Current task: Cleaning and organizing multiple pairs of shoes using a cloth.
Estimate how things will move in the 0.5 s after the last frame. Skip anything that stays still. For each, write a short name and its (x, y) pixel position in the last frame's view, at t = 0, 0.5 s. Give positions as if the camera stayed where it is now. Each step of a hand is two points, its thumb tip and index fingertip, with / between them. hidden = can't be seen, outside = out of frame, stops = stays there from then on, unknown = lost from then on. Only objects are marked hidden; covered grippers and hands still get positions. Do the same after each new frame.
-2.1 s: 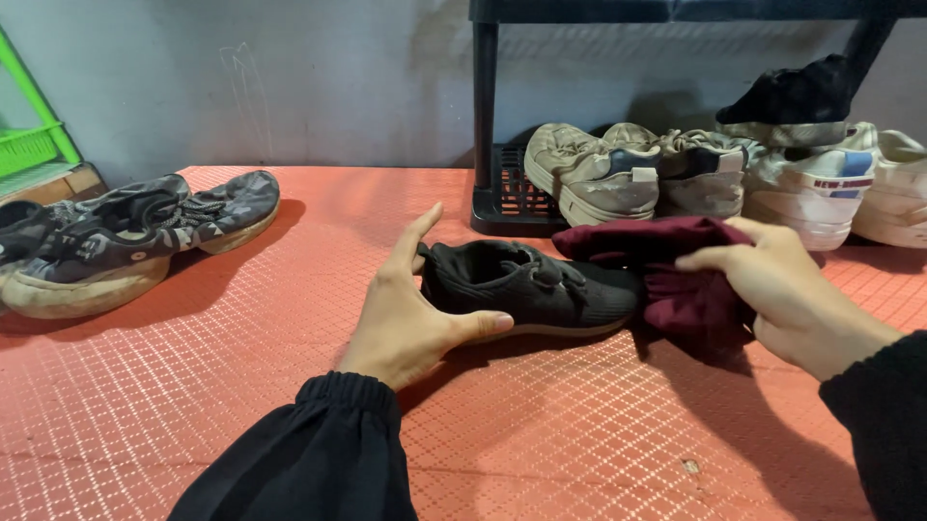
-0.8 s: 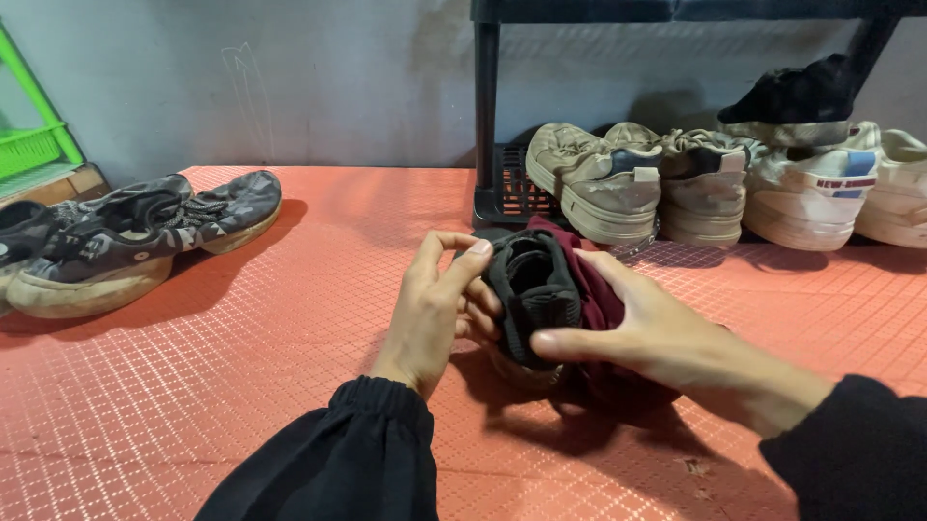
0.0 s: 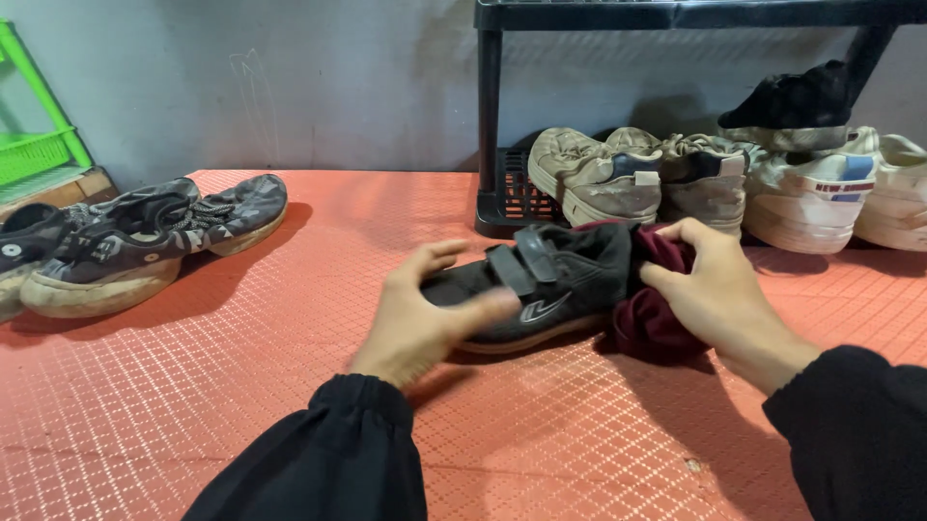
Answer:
maroon cloth: (655, 301) (603, 312)
left hand: (486, 294)/(455, 248) (524, 336)/(481, 256)
right hand: (630, 273)/(639, 251) (553, 335)/(584, 267)

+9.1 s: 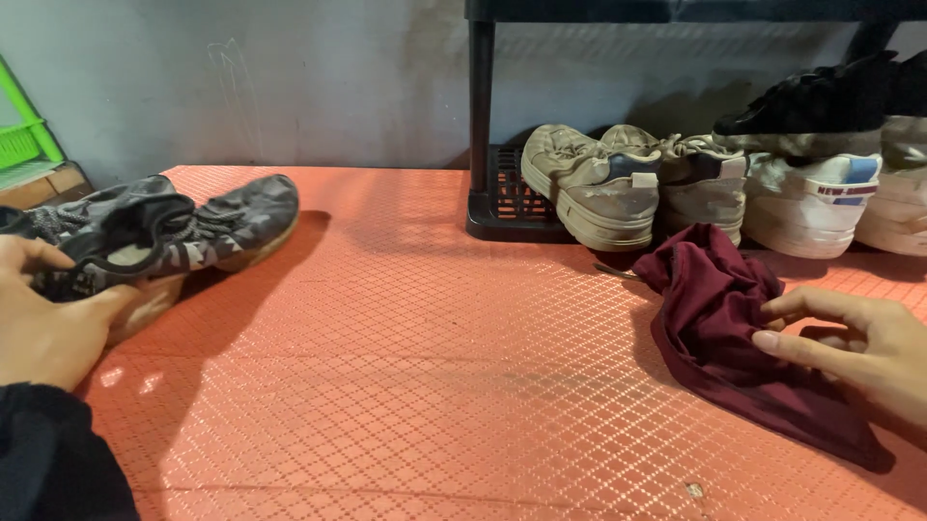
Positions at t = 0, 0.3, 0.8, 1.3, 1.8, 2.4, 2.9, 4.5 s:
maroon cloth: (731, 333) (730, 334) (722, 337) (620, 360) (601, 349) (652, 344) (729, 321) (736, 325)
grey camouflage sneaker: hidden (235, 286) (432, 325) (522, 337) (506, 338) (548, 343) (541, 329) (468, 314)
right hand: (768, 341)/(772, 320) (765, 337)/(768, 310) (755, 366)/(748, 315) (631, 345)/(623, 289) (583, 331)/(577, 277) (618, 306)/(591, 251) (760, 286)/(762, 248) (765, 313)/(766, 255)

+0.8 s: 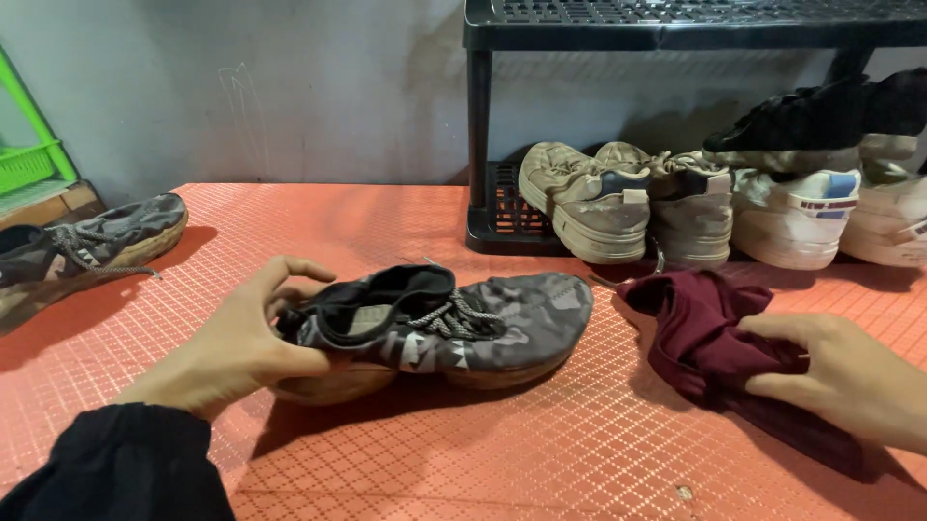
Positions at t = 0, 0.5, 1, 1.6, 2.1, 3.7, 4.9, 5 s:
maroon cloth: (717, 344) (614, 366) (595, 355) (646, 350) (722, 328) (729, 332) (719, 333) (719, 333)
grey camouflage sneaker: (432, 333) (517, 342) (502, 343) (542, 347) (534, 333) (466, 322) (710, 133) (695, 136)
left hand: (326, 357)/(329, 289) (427, 364)/(443, 276) (453, 388)/(467, 290) (469, 391)/(480, 298) (507, 407)/(458, 289) (333, 317)/(314, 291) (359, 297)/(358, 290) (353, 296)/(348, 292)
right hand: (749, 372)/(742, 323) (623, 350)/(615, 296) (576, 336)/(570, 284) (611, 313)/(585, 260) (749, 293)/(751, 256) (755, 319)/(755, 263) (727, 160)/(785, 84) (702, 167)/(767, 99)

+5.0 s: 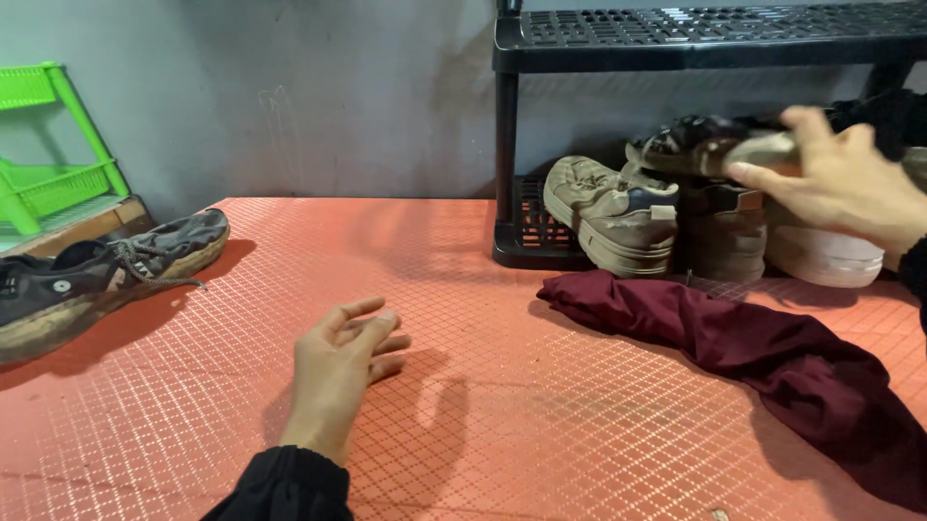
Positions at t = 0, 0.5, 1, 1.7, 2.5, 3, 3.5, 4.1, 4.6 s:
maroon cloth: (756, 350) (756, 350) (717, 340) (706, 346) (708, 360) (741, 307) (691, 400) (687, 367) (782, 390)
grey camouflage sneaker: (101, 281) (101, 281) (101, 276) (100, 270) (354, 343) (606, 401) (589, 408) (603, 382) (601, 390)
left hand: (383, 309)/(377, 304) (110, 351)/(105, 342) unknown
right hand: (733, 179)/(800, 109) (775, 300)/(813, 253) (737, 344)/(744, 337) (712, 380)/(699, 326) (711, 372)/(667, 318) (746, 231)/(746, 180) (633, 345)/(608, 320) (675, 341)/(637, 318) (776, 304)/(747, 307)

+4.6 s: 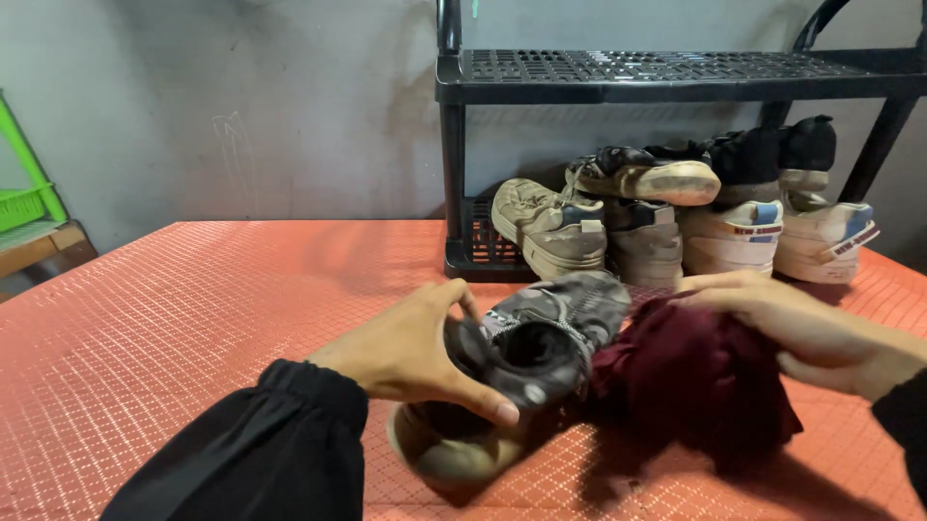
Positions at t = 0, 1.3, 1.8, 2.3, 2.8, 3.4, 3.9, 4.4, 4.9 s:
maroon cloth: (695, 373) (634, 364) (597, 409) (599, 375) (599, 386) (685, 374) (765, 335) (756, 352) (730, 338)
grey camouflage sneaker: (521, 365) (471, 342) (480, 379) (523, 363) (521, 326) (526, 335) (558, 356) (521, 356) (483, 199)
left hand: (503, 415)/(466, 326) (360, 338)/(342, 334) (438, 393)/(408, 395) (506, 396)/(472, 376) (473, 357)/(468, 350) (487, 384)/(487, 319) (527, 384)/(484, 317) (446, 426)/(431, 301) (478, 266)/(393, 197)
right hand: (686, 298)/(665, 303) (597, 333)/(612, 299) (536, 355)/(533, 336) (564, 343)/(542, 336) (624, 491)/(570, 408) (728, 393)/(708, 385) (797, 318)/(788, 294) (787, 341)/(771, 318) (789, 345)/(772, 320)

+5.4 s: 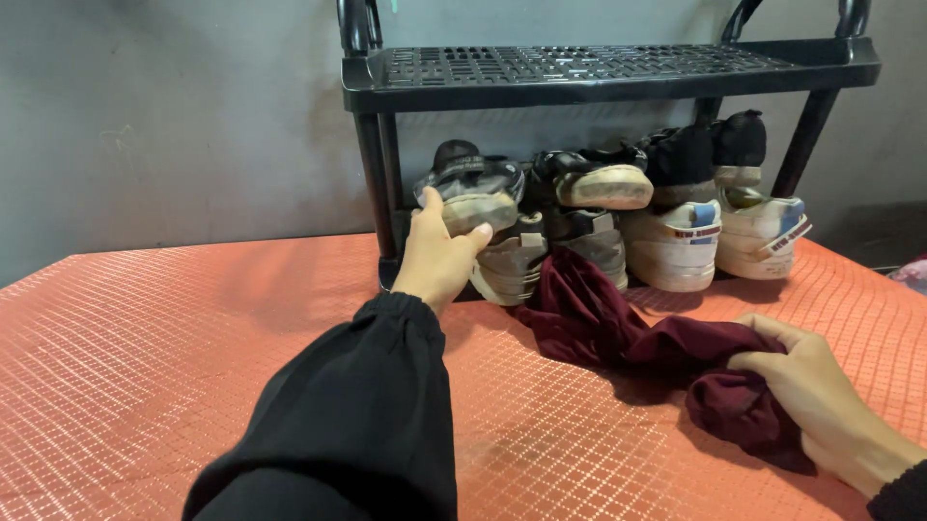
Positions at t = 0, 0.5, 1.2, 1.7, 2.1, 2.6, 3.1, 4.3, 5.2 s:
maroon cloth: (674, 355) (665, 362) (695, 411) (680, 416) stops
grey camouflage sneaker: (594, 178) (594, 178) (594, 178) (594, 178) (591, 190) (484, 256) (334, 386) (221, 381) (221, 381)
grey camouflage sneaker: (471, 191) (514, 178) (508, 179) (508, 179) (508, 179) (508, 179) (508, 179) (414, 216) (309, 333)
left hand: (490, 229)/(433, 188) (531, 220)/(502, 181) (481, 415)/(464, 375) (473, 423)/(463, 387) (469, 420)/(458, 389) (375, 320)/(405, 318) (295, 355)/(322, 358) (428, 310)/(388, 237) (279, 440)/(315, 386)
right hand: (734, 358)/(718, 332) (726, 369)/(711, 347) (808, 356)/(773, 345) (657, 226)/(651, 164) (637, 223)/(635, 176) (547, 356)/(535, 305) (518, 450)/(488, 382) (587, 331)/(578, 330) (607, 279)/(632, 219)

